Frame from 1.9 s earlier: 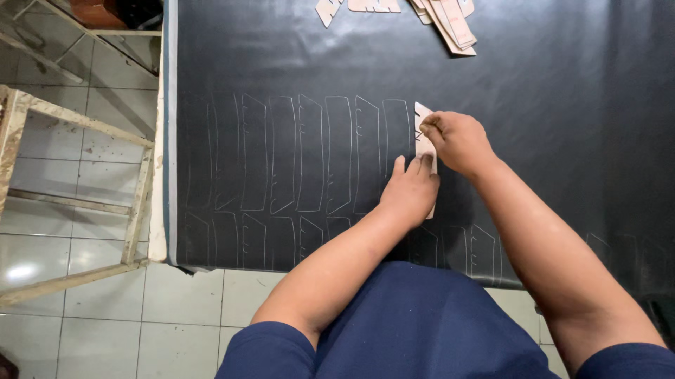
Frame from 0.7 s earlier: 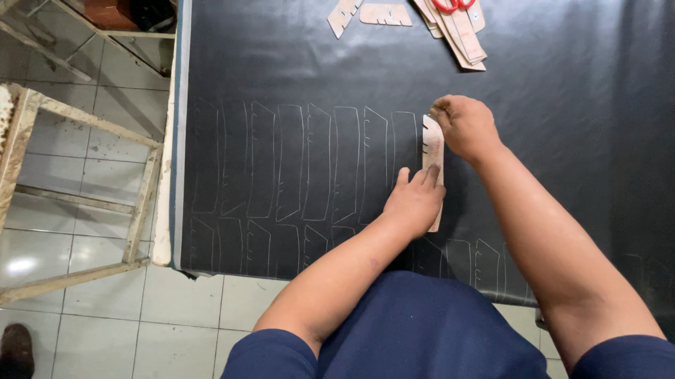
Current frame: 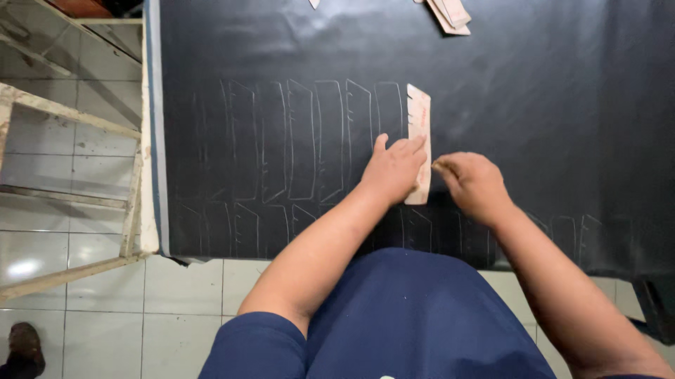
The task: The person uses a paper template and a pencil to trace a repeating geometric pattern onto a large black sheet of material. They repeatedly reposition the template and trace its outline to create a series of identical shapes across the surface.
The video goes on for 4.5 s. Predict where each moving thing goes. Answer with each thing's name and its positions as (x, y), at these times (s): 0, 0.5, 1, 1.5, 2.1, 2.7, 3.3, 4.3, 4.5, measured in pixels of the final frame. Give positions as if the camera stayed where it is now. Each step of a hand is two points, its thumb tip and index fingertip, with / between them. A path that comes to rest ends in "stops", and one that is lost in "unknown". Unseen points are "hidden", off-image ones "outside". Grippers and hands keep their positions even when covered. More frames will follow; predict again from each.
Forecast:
notched tan paper template: (420, 144) (421, 138) (425, 136) (421, 137) (459, 173) (441, 136) stops
thin yellow pencil: (439, 166) (439, 200) (423, 181) (456, 173) (496, 192) (459, 167) (463, 170) stops
left hand: (412, 177)/(421, 158) (413, 177)/(425, 147) (418, 148)/(426, 145) (402, 166)/(402, 152) (436, 153)/(444, 145) (425, 170)/(429, 135) (427, 179)/(434, 135) stops
right hand: (438, 169)/(438, 163) (437, 204)/(436, 197) (421, 183)/(421, 180) (448, 176)/(435, 181) (487, 184)/(469, 188) (446, 177)/(448, 152) (452, 190)/(455, 155) stops

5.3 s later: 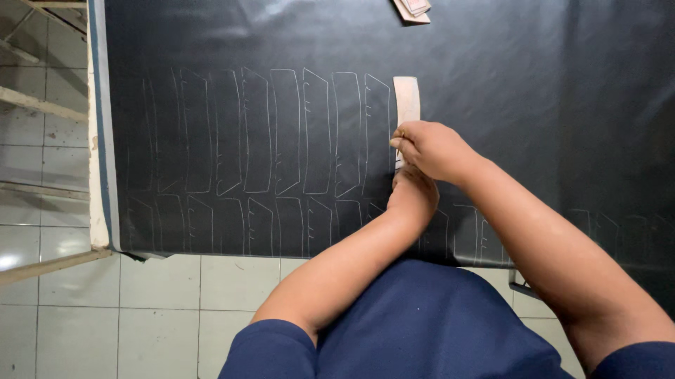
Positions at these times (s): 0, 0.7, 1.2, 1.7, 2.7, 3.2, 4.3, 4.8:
thin yellow pencil: (402, 138) (401, 145) (401, 107) (403, 72) (429, 185) (412, 199) (416, 164) (409, 145)
left hand: (418, 188)/(413, 175) (423, 187)/(417, 173) (426, 164)/(405, 153) (421, 169)/(416, 166) (404, 173)/(411, 137) (404, 173)/(412, 137) (409, 141)/(416, 139) (403, 141)/(413, 139)
right hand: (393, 143)/(397, 142) (394, 146)/(398, 146) (398, 110)/(402, 110) (400, 72)/(402, 70) (427, 188)/(426, 185) (410, 203)/(407, 198) (414, 168)/(413, 165) (407, 151)/(407, 148)

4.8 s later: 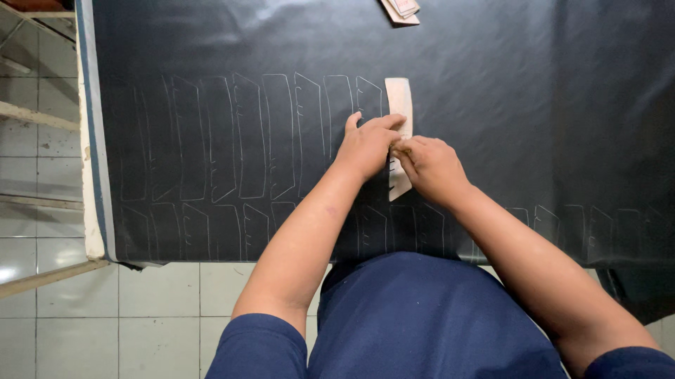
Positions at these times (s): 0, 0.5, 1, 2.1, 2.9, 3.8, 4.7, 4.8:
notched tan paper template: (401, 137) (398, 138) (435, 155) (422, 139) stops
thin yellow pencil: (399, 148) (436, 173) (465, 171) (448, 171) (446, 173) (432, 126) (425, 109) (422, 108)
left hand: (393, 144)/(403, 142) (397, 163)/(382, 149) (417, 139)/(428, 128) (411, 173)/(411, 130) (410, 173)/(412, 131) (425, 180)/(418, 151) (431, 173)/(426, 159) (431, 174)/(426, 162)
right hand: (396, 154)/(396, 151) (432, 171)/(416, 174) (454, 172)/(445, 178) (431, 175)/(435, 162) (429, 178)/(434, 160) (431, 131)/(431, 129) (420, 109)/(422, 109) (417, 108)/(419, 107)

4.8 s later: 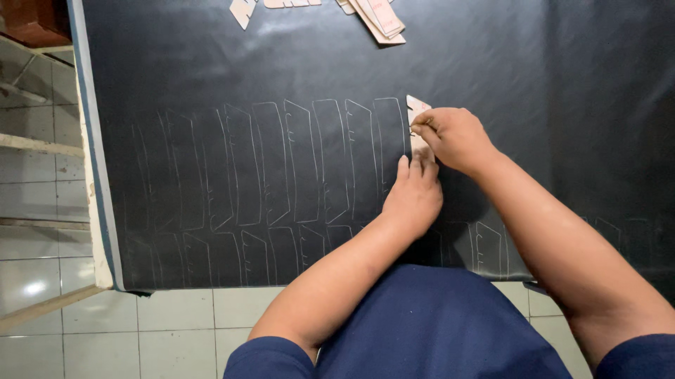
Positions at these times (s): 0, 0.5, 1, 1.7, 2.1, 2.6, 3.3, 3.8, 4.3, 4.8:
notched tan paper template: (422, 154) (423, 154) (423, 153) (422, 155) (425, 153) (424, 152) (425, 151) (423, 150) (462, 171) (446, 143)
thin yellow pencil: (420, 127) (417, 111) (415, 97) (439, 103) (447, 185) (447, 213) (425, 174) (467, 187) (497, 188) (470, 170)
left hand: (433, 191)/(427, 178) (435, 189)/(430, 179) (435, 187)/(431, 178) (425, 190)/(427, 178) (421, 187)/(427, 172) (416, 175)/(420, 173) (407, 163)/(419, 165) (419, 184)/(408, 169) (440, 151)/(451, 137) (436, 184)/(435, 138)
right hand: (415, 127)/(416, 126) (413, 112)/(414, 108) (411, 96)/(412, 95) (438, 105)/(439, 102) (447, 190)/(444, 185) (445, 217)/(443, 211) (424, 180)/(423, 174) (457, 189)/(443, 185) (486, 189)/(476, 193) (453, 180)/(462, 170)

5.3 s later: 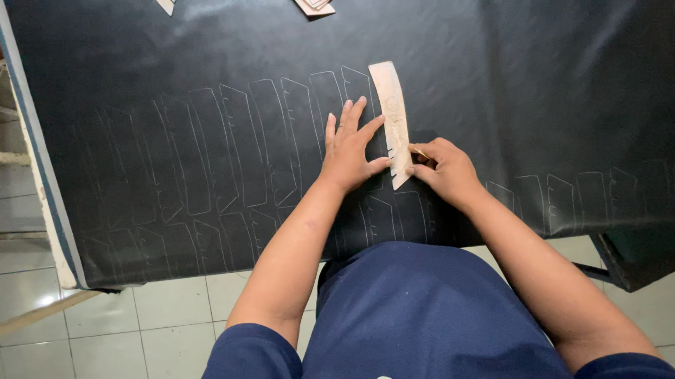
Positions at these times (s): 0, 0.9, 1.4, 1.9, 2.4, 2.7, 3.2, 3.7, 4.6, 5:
thin yellow pencil: (423, 155) (420, 157) (418, 157) (417, 157) (397, 135) (389, 136) (377, 66) (406, 61) (427, 177) (415, 192)
left hand: (388, 165)/(383, 118) (388, 164)/(385, 117) (388, 164)/(383, 118) (386, 164)/(394, 139) (414, 172)/(401, 151) (416, 180)/(411, 176) (410, 159)/(405, 154) (409, 170)/(407, 153) (400, 169)/(404, 125) (397, 163)/(401, 130)
right hand: (411, 170)/(410, 147) (410, 178)/(409, 149) (410, 177)/(407, 148) (410, 178)/(409, 151) (389, 129)/(392, 126) (384, 139)/(386, 138) (371, 66)/(374, 63) (402, 59)/(405, 58) (423, 180)/(423, 175) (408, 197)/(404, 192)

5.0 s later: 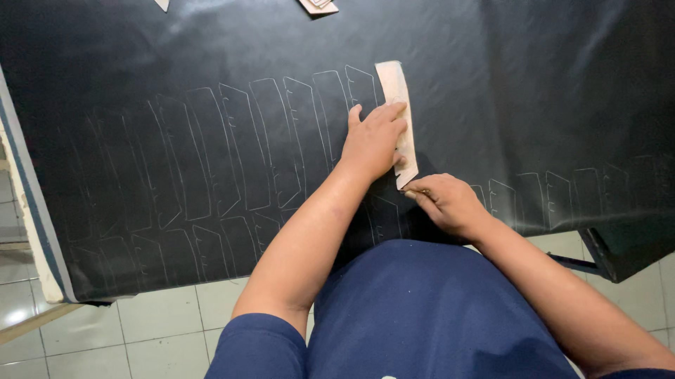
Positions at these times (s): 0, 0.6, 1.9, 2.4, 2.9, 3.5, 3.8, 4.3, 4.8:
notched tan paper template: (401, 124) (400, 125) (399, 124) (438, 105) (434, 124) (425, 123) stops
thin yellow pencil: (418, 191) (415, 174) (410, 131) (447, 165) (457, 148) (451, 147) stops
left hand: (398, 161)/(402, 129) (393, 152)/(402, 134) (381, 138)/(399, 123) (411, 147)/(412, 140) (418, 160)/(416, 110) (416, 162)/(414, 118) stops
right hand: (412, 195)/(406, 190) (412, 177)/(410, 174) (409, 134)/(408, 133) (445, 159)/(428, 161) (443, 154)/(443, 148) (440, 152)/(440, 136) (438, 156)/(440, 135) stops

